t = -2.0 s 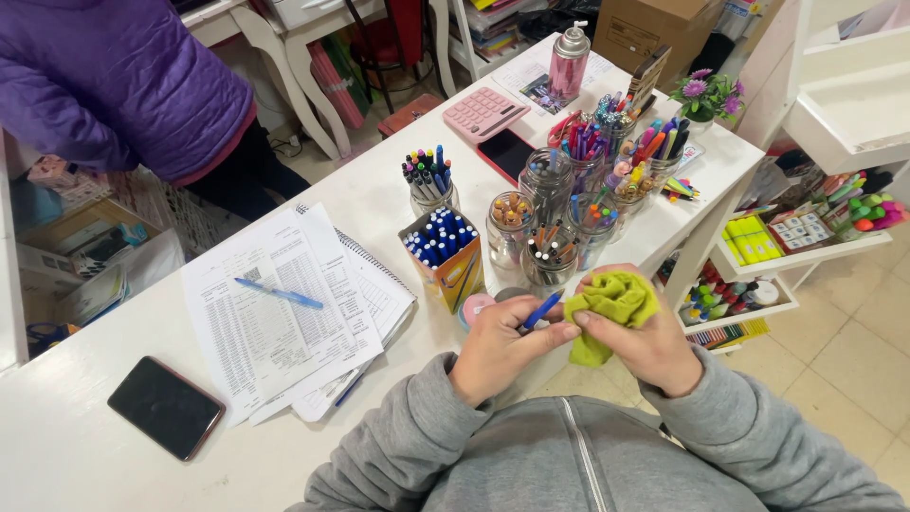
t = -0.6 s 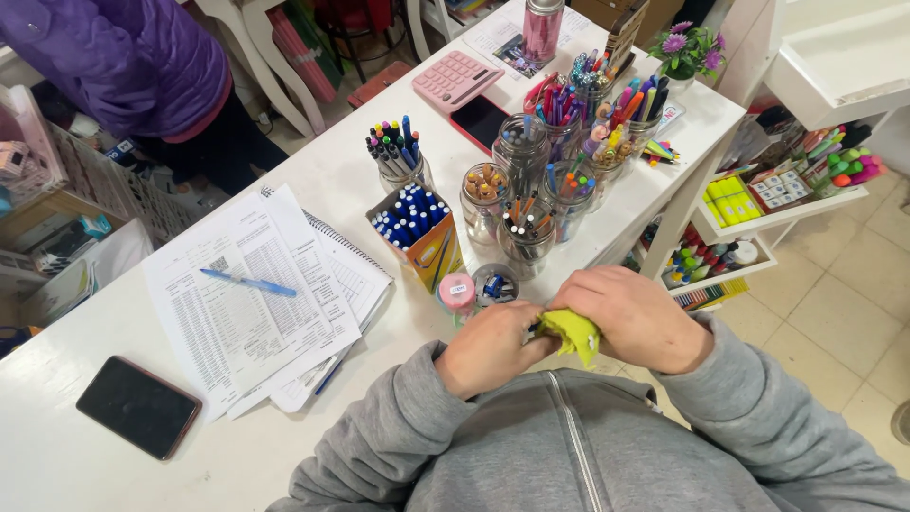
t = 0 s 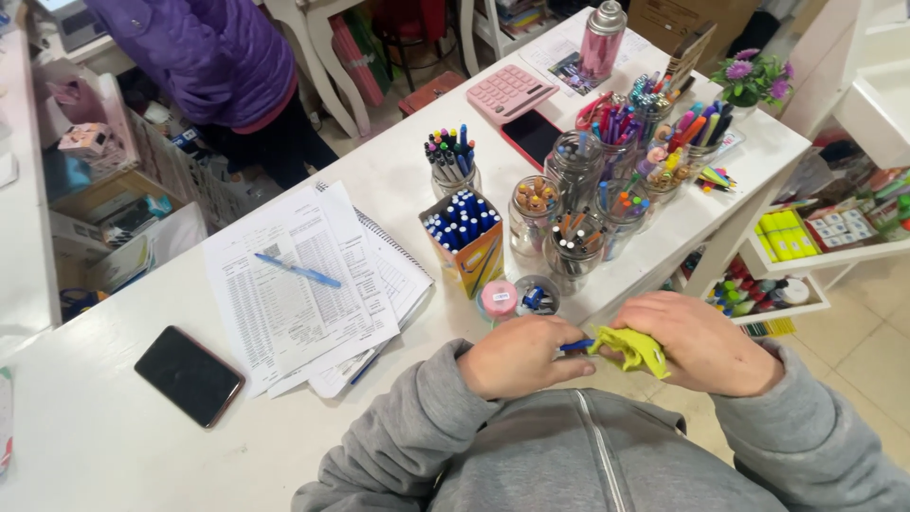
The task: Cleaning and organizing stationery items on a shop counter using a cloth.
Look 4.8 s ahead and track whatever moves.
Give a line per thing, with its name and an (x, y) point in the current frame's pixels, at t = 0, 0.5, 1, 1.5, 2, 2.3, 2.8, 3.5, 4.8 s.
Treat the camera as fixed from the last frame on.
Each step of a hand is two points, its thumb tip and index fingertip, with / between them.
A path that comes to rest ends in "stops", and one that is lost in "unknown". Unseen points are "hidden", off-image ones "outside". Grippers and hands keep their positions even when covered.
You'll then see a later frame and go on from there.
lime green cloth: (633, 348) (620, 344) (626, 344) (621, 343) (690, 284) (581, 325) (574, 341) (610, 341) (645, 328)
blue pen: (576, 346) (568, 341) (572, 340) (572, 338) (560, 276) (522, 247) (526, 285) (546, 289) (555, 305)
white pen cap: hidden hidden hidden hidden hidden (541, 272) (525, 262) (480, 248) (494, 293)
left hand: (586, 369)/(580, 346) (572, 361)/(570, 344) (574, 360)/(571, 347) (578, 356)/(563, 347) (572, 301)/(574, 284) (530, 259)/(548, 249) (509, 252)/(527, 238) (503, 265)/(504, 238) (530, 314)/(533, 292)
right hand: (627, 364)/(618, 334) (635, 365)/(602, 331) (640, 365)/(609, 334) (608, 353)/(606, 331) (663, 276)/(655, 258) (556, 322)/(550, 319) (552, 342)/(568, 353) (582, 340)/(612, 348) (607, 325)/(620, 332)

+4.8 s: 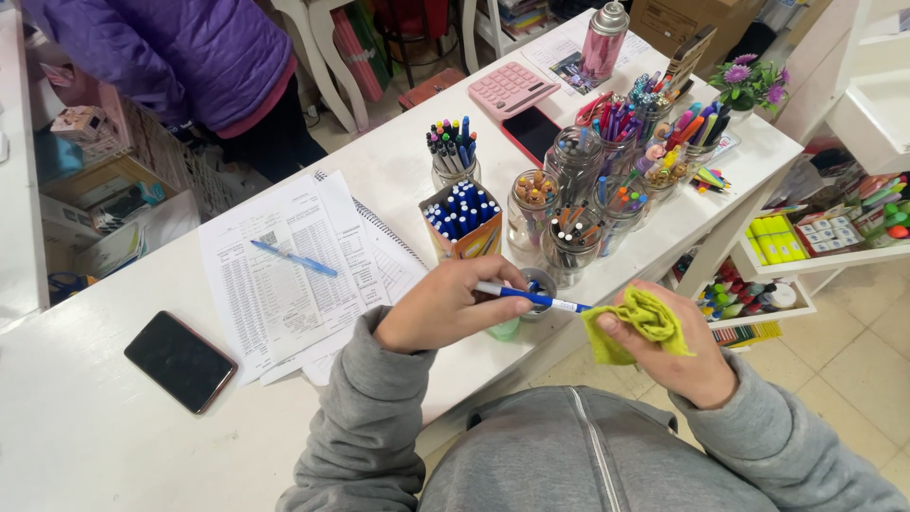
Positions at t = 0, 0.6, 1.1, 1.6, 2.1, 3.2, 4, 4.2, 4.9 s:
lime green cloth: (636, 324) (646, 305) (605, 334) (674, 307) (700, 294) (672, 298) (616, 300) (588, 291) (640, 311)
blue pen: (547, 300) (554, 298) (560, 316) (597, 297) (622, 274) (623, 279) hidden hidden (593, 304)
white pen cap: (488, 287) (488, 281) (500, 299) hidden hidden hidden (562, 334) (546, 317) (536, 308)
left hand: (523, 308)/(527, 287) (519, 289)/(513, 287) (534, 306)/(523, 306) (541, 310)/(557, 293) (556, 301)/(565, 306) (570, 311)/(576, 304) (579, 338)/(576, 326) (570, 326)/(567, 318) (558, 317)/(562, 297)
right hand: (598, 321)/(611, 329) (609, 332)/(634, 265) (592, 344)/(596, 319) (644, 309)/(637, 287) (703, 285)/(686, 258) (652, 290)/(649, 280) (594, 300)/(652, 233) (586, 324)/(575, 285) (657, 276)/(645, 300)

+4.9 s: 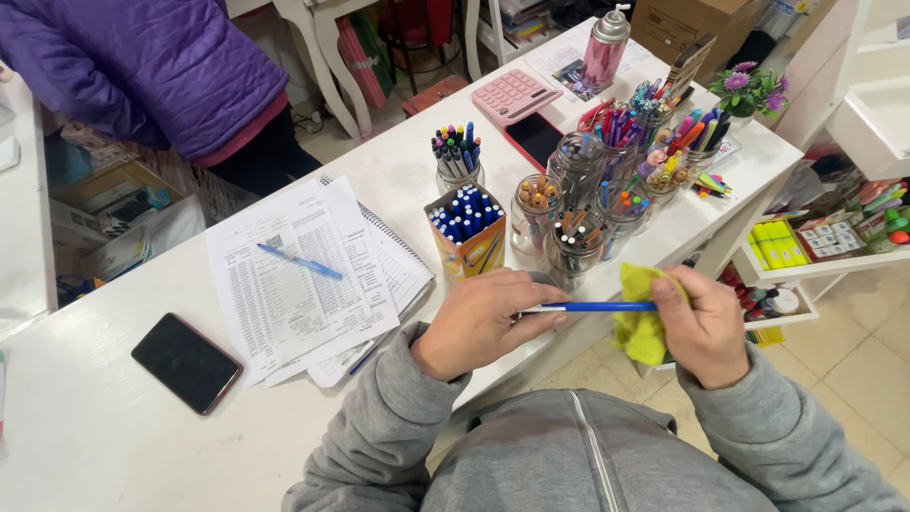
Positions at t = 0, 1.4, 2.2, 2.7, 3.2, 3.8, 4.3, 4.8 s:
lime green cloth: (643, 313) (498, 202) (499, 222) (521, 236) (536, 232) (447, 290) (535, 382) (699, 391)
blue pen: (597, 306) (471, 178) hidden hidden hidden hidden hidden hidden
yellow-orange box of blue pens: (468, 235) (468, 235) (465, 224) (474, 220) (461, 222) (391, 305) (432, 380) (723, 417)
left hand: (563, 318)/(567, 298) (470, 222)/(466, 210) (480, 255)/(437, 174) (497, 264)/(467, 186) (473, 233)/(407, 155) (366, 297)/(321, 242) (373, 428)/(326, 338) (677, 464)/(607, 371)
right hand: (659, 277)/(648, 302) (482, 193)/(484, 144) (506, 222)/(503, 214) (516, 234)/(512, 227) (530, 240)/(532, 222) (452, 336)/(435, 275) (532, 365)/(510, 342) (707, 394)/(672, 388)

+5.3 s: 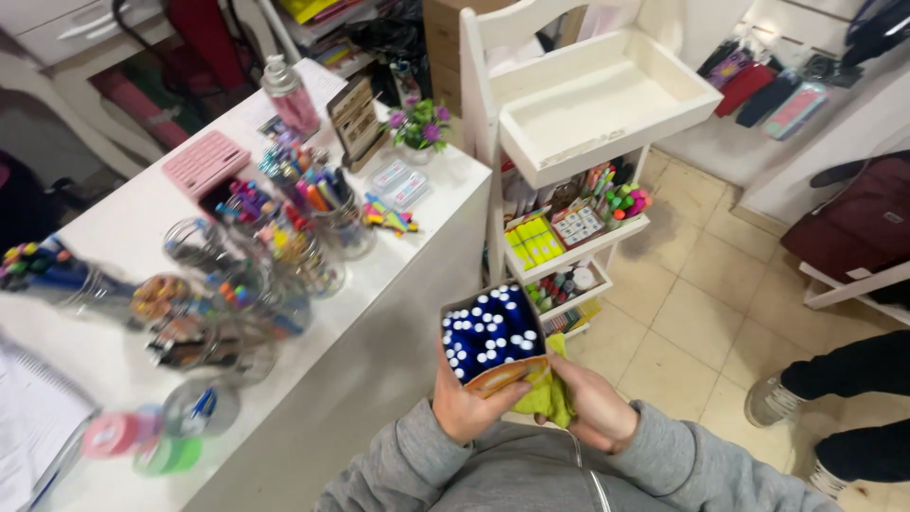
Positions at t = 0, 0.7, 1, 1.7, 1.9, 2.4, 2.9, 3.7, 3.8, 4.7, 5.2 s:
lime green cloth: (550, 387) (615, 141) (618, 83) (607, 74) (613, 76) (579, 123) (508, 203) (373, 338) (373, 338) (268, 441) (196, 480)
yellow-orange box of blue pens: (496, 348) (567, 102) (578, 70) (581, 50) (577, 50) (591, 48) (591, 48) hidden hidden hidden hidden
pink pencil sharpener with clear lid: (111, 434) (111, 434) (111, 434) (111, 434) (111, 434) (111, 434) (111, 434) (111, 434) (111, 434) (98, 453) outside
left hand: (522, 388)/(467, 322) (587, 133)/(530, 78) (577, 121)/(542, 75) (572, 91)/(535, 50) (571, 102)/(529, 61) (559, 139)/(555, 118) (477, 219)/(472, 196) (340, 352)/(331, 340) (340, 354)/(332, 343) (143, 435)/(76, 446) (189, 511)/(205, 458)
right hand: (553, 353)/(526, 365) (583, 157)/(601, 109) (602, 102)/(606, 68) (605, 83)/(608, 56) (608, 84)/(609, 56) (577, 134)/(568, 116) (526, 205)/(494, 212) (391, 350)/(341, 331) (390, 350)/(340, 333) (280, 440)/(236, 434) outside/(159, 487)

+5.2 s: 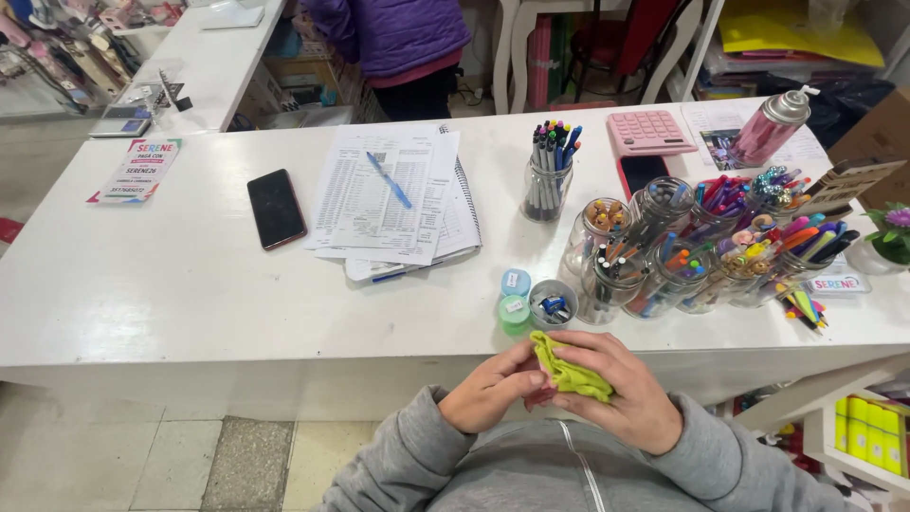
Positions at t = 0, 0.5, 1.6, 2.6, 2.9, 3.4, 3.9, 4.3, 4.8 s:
lime green cloth: (569, 368) (580, 372) (504, 392) (482, 377) (473, 427) (482, 422) (476, 435) (493, 452) (511, 465)
pink pencil sharpener with clear lid: (539, 390) (550, 389) (511, 458) (501, 496) (472, 490) (457, 488) (483, 491) (481, 497) (475, 490)
left hand: (535, 378)/(557, 352) (545, 379)/(564, 364) (495, 461)/(490, 410) (508, 491)/(467, 427) (470, 488)/(424, 420) (453, 481)/(413, 420) (492, 482)/(461, 423) (454, 486)/(431, 423) (439, 478)/(416, 425)
right hand: (555, 405)/(554, 351) (572, 402)/(572, 348) (524, 395)/(487, 382) (486, 403)/(469, 369) (493, 438)/(464, 435) (498, 428)/(466, 425) (490, 442)/(462, 435) (506, 463)/(472, 456) (519, 478)/(497, 473)

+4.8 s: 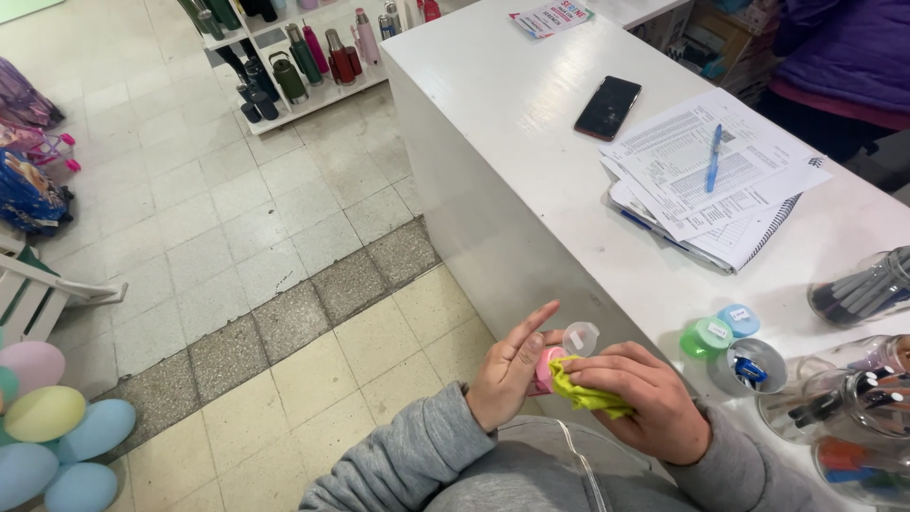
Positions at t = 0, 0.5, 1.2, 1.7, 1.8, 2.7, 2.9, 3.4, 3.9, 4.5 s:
lime green cloth: (586, 390) (580, 401) (601, 373) (591, 402) (585, 408) (596, 386) (589, 415) (610, 399) (621, 401) (624, 402)
pink pencil sharpener with clear lid: (550, 370) (552, 367) (537, 354) (540, 363) (539, 362) (554, 369) (563, 403) (579, 377) (584, 387) (587, 387)
left hand: (537, 340)/(554, 303) (539, 340)/(555, 305) (511, 324)/(533, 296) (519, 332)/(534, 302) (519, 330)/(535, 301) (538, 343)/(570, 322) (573, 373)/(587, 328) (588, 397)/(589, 357) (589, 418)/(592, 371) (589, 417)/(594, 372)
right hand: (579, 405)/(574, 378) (579, 414)/(573, 390) (600, 388)/(590, 354) (580, 416)/(573, 332) (570, 424)/(556, 352) (604, 366)/(584, 369) (578, 402)/(581, 396) (593, 407)/(590, 362) (588, 419)/(591, 364) (589, 417)/(594, 364)

